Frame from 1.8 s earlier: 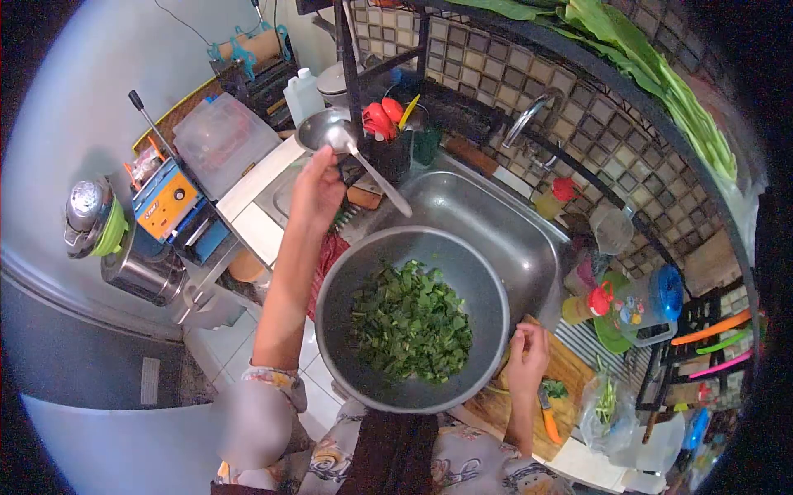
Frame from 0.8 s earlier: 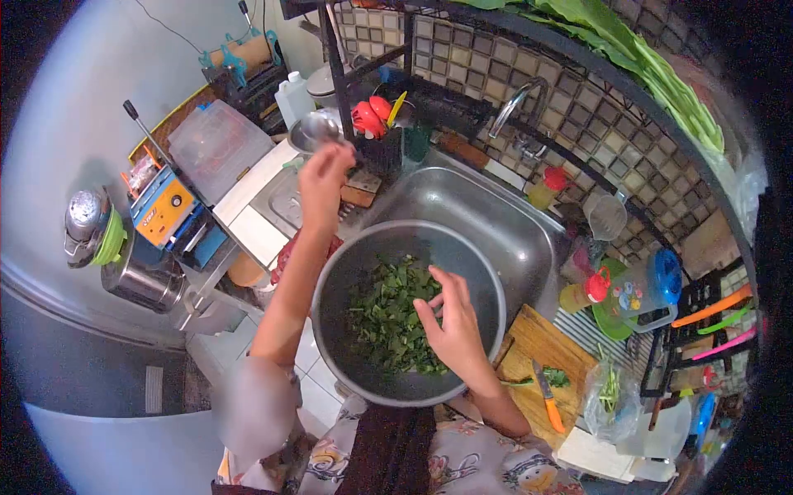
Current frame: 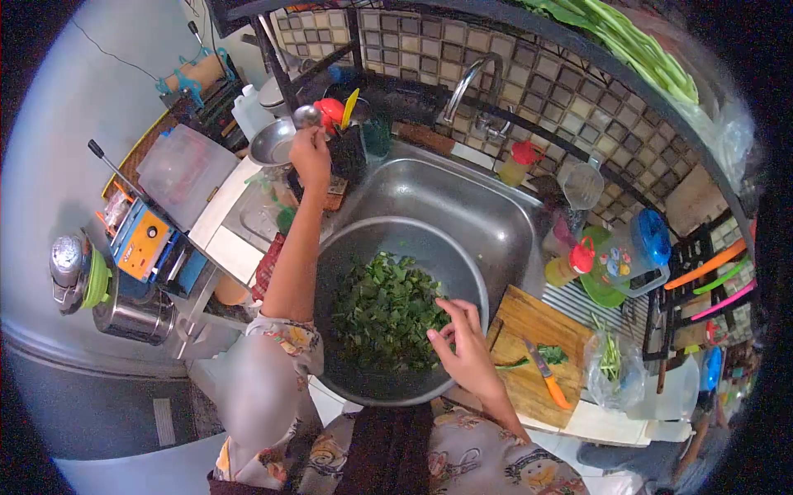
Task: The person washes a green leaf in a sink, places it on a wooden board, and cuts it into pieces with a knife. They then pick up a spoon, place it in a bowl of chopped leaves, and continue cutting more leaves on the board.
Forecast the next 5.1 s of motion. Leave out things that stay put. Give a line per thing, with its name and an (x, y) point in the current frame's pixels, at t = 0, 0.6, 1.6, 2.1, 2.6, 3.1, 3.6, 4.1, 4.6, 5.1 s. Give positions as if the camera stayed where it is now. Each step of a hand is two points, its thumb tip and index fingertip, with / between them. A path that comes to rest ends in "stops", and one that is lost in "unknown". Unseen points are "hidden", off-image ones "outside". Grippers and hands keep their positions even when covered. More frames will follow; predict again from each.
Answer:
metal spoon: (309, 124) (323, 116) (323, 116) (323, 116) (323, 116) (323, 116) (323, 116) (323, 116) (323, 116) hidden
orange-handled knife: (546, 374) (546, 374) (585, 383) (583, 385) (591, 378) (593, 377) (603, 383) (594, 388) (589, 373) (597, 376)
green leaf stalk: (511, 364) (511, 364) (524, 368) (517, 364) (519, 364) (528, 364) stops
small pile of cut leaves: (553, 355) (553, 355) (553, 355) (553, 355) (553, 355) (553, 355) (553, 355) (553, 355) (556, 354) (571, 356)
left hand: (321, 129)/(318, 131) (322, 160)/(305, 141) (524, 376)/(526, 366) (512, 372)/(514, 366) (515, 373)/(515, 365) (523, 374)/(526, 367) stops
right hand: (433, 333)/(441, 301) (545, 359)/(556, 343) (556, 393)/(558, 393) (553, 397)/(554, 397) (563, 394)/(564, 395) (563, 396)/(564, 397) (569, 402)/(569, 403) (567, 413)/(566, 415) (562, 399)/(562, 399) (573, 401)/(572, 399)

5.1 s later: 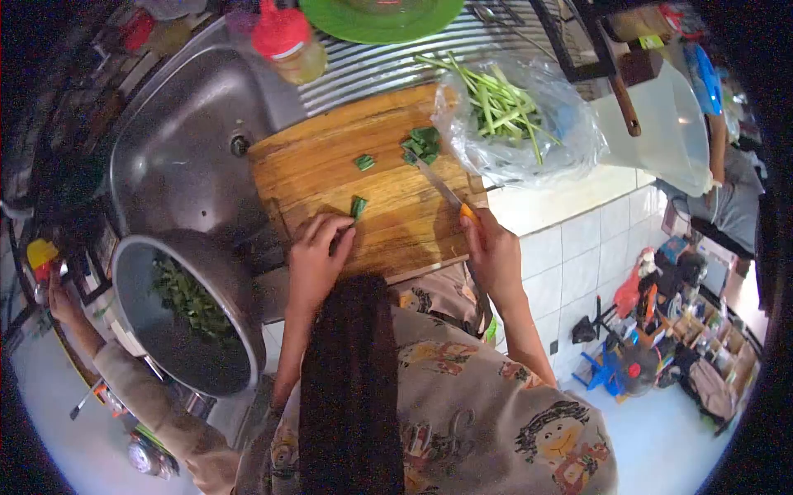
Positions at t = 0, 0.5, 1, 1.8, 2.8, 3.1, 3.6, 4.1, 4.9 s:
orange-handled knife: (452, 198) (444, 205) (390, 235) (380, 230) (390, 225) (384, 232) (378, 229) (387, 231) (412, 218)
green leaf stalk: (356, 212) (355, 207) (348, 199) (346, 199) (346, 205) (346, 203) (342, 202) (339, 202) (338, 227)
left hand: (350, 233)/(346, 223) (345, 227)/(343, 217) (343, 217)/(341, 204) (345, 211)/(339, 211) (333, 219)/(330, 209) (336, 217)/(332, 210) (334, 216)/(333, 210) (334, 212)/(334, 210) (336, 246)/(330, 241)
right hand: (465, 221)/(468, 211) (457, 230)/(463, 227) (405, 254)/(416, 242) (386, 247)/(403, 240) (404, 248)/(417, 245) (396, 253)/(409, 248) (382, 247)/(401, 245) (402, 252)/(418, 253) (424, 242)/(438, 238)

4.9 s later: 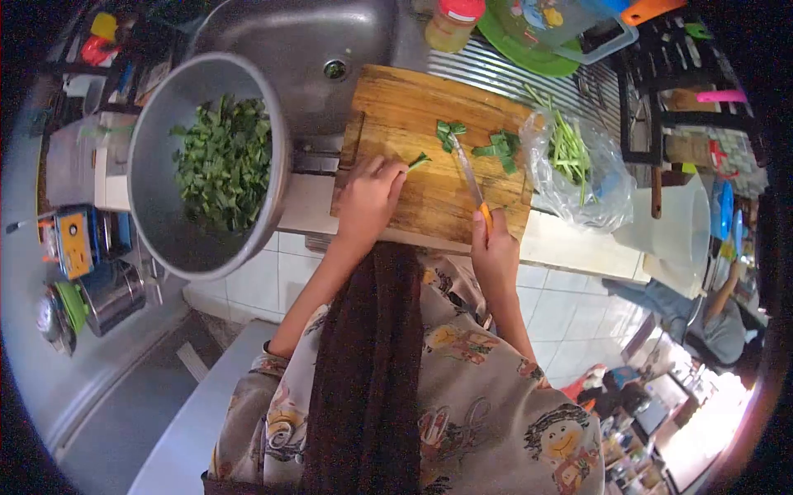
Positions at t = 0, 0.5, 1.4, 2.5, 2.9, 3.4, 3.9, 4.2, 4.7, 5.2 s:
orange-handled knife: (475, 191) (468, 196) (451, 206) (449, 209) (444, 207) (468, 194) (452, 202) (448, 202) (450, 202) (438, 204)
green leaf stalk: (415, 162) (423, 191) (421, 195) (419, 195) (420, 192) (415, 202) (419, 188) (419, 187) (417, 191) (413, 192)
left hand: (403, 177)/(400, 170) (412, 211)/(412, 202) (409, 211)/(413, 199) (409, 211)/(408, 198) (406, 213)/(409, 200) (409, 209)/(408, 191) (404, 210)/(402, 198) stops
right hand: (478, 214)/(484, 220) (485, 220)/(491, 226) (462, 226)/(476, 230) (461, 232)/(474, 232) (453, 229)/(470, 230) (481, 218)/(488, 218) (467, 226)/(475, 224) (456, 226)/(470, 225) (464, 231)/(476, 226) (448, 228)/(462, 225)

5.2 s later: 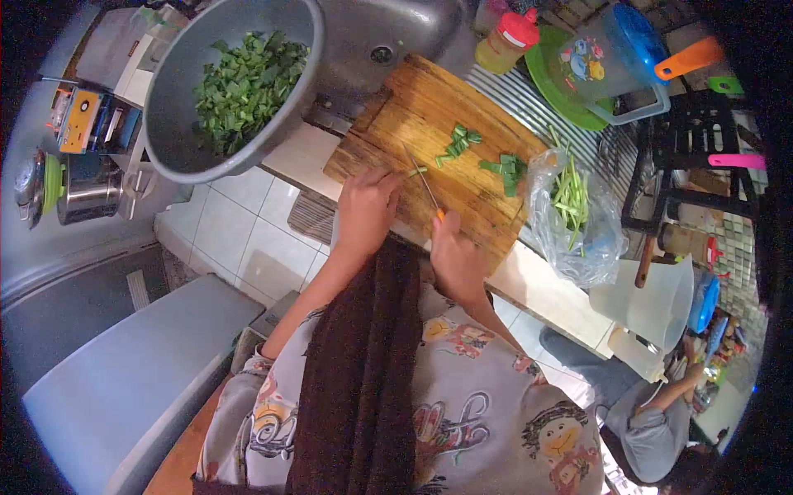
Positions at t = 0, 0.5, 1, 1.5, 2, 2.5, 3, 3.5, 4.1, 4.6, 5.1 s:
orange-handled knife: (431, 198) (432, 200) (432, 207) (496, 192) (503, 198) (516, 196) (519, 193) (521, 197) (466, 202) (454, 197) (481, 233)
green leaf stalk: (413, 173) (408, 176) (408, 176) (401, 183) (394, 191) (394, 191) (394, 191) hidden hidden hidden hidden
left hand: (397, 188)/(401, 176) (395, 184)/(387, 163) (394, 184)/(387, 166) (437, 176)/(440, 154) (441, 168)/(437, 160) (242, 63)/(231, 69) (463, 140)/(475, 123) (462, 152)/(458, 143) (441, 182)/(440, 174) (439, 183)/(436, 179) (443, 179)/(448, 167)
right hand: (433, 224)/(447, 227) (437, 230)/(451, 231) (436, 234)/(448, 233) (504, 227)/(500, 234) (509, 228)/(504, 231) (525, 227)/(518, 233) (524, 222)/(521, 229) (526, 226)/(522, 232) (473, 232)/(479, 237) (455, 225)/(467, 235) (484, 265)/(490, 268)

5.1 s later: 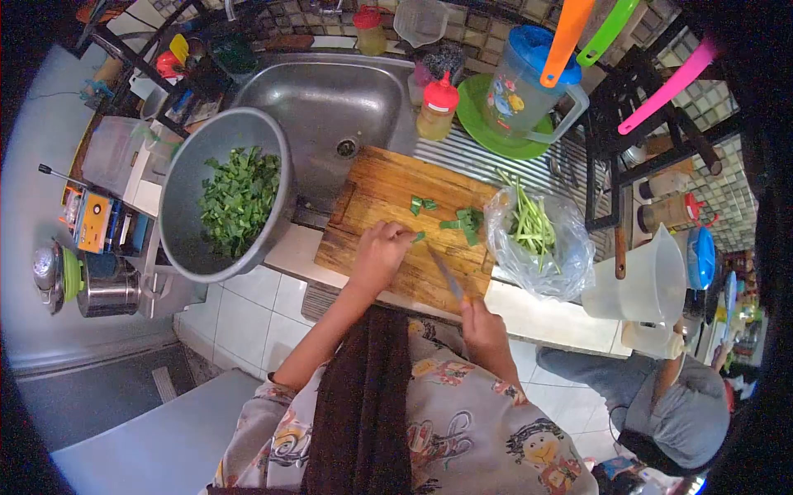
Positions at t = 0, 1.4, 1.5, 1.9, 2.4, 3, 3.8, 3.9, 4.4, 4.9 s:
orange-handled knife: (452, 282) (473, 267) (472, 265) (461, 262) (457, 262) (429, 265) (425, 262) (434, 275) (468, 272) (449, 265)
bunch of sliced leaf pieces: (423, 205) (425, 205) (426, 206) (422, 203) (414, 241) (413, 242) (412, 240) (413, 240) (417, 240) hidden
left hand: (409, 246)/(411, 235) (418, 209)/(414, 202) (427, 220)/(419, 213) (409, 208)/(404, 202) (403, 239)/(399, 235) (411, 259)/(409, 256) (412, 255)/(408, 252) (412, 254)/(408, 250) (412, 251)/(412, 242) (260, 199)/(259, 197)
right hand: (460, 308)/(469, 310) (483, 290)/(487, 297) (483, 288)/(486, 296) (473, 285)/(478, 289) (470, 285)/(477, 286) (436, 289)/(444, 290) (431, 287)/(442, 288) (439, 300)/(449, 300) (475, 297)/(479, 306) (457, 290)/(463, 302)

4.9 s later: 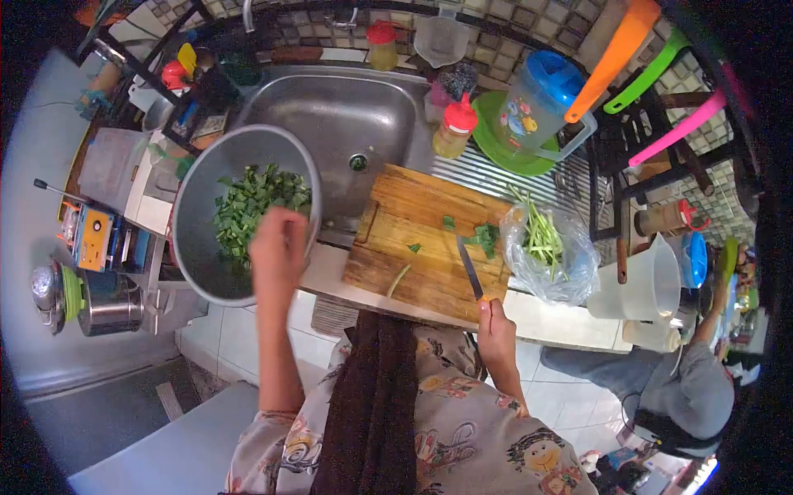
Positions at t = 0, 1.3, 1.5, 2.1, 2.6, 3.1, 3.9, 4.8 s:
orange-handled knife: (473, 280) (459, 281) (452, 280) (447, 279) (445, 278) (458, 301) (479, 282) (471, 282)
left hand: (298, 225)/(297, 223) (422, 282)/(428, 268) (420, 292)/(426, 272) (422, 288)/(427, 270) (422, 286)/(429, 269) (419, 281)/(427, 266) (248, 228)/(245, 218) (382, 241)/(378, 236)
right hand: (482, 303)/(487, 313) (472, 305)/(476, 313) (461, 304)/(469, 306) (452, 300)/(462, 304) (450, 299)/(460, 304) (463, 324)/(474, 322) (488, 303)/(491, 313) (480, 308)/(483, 310)

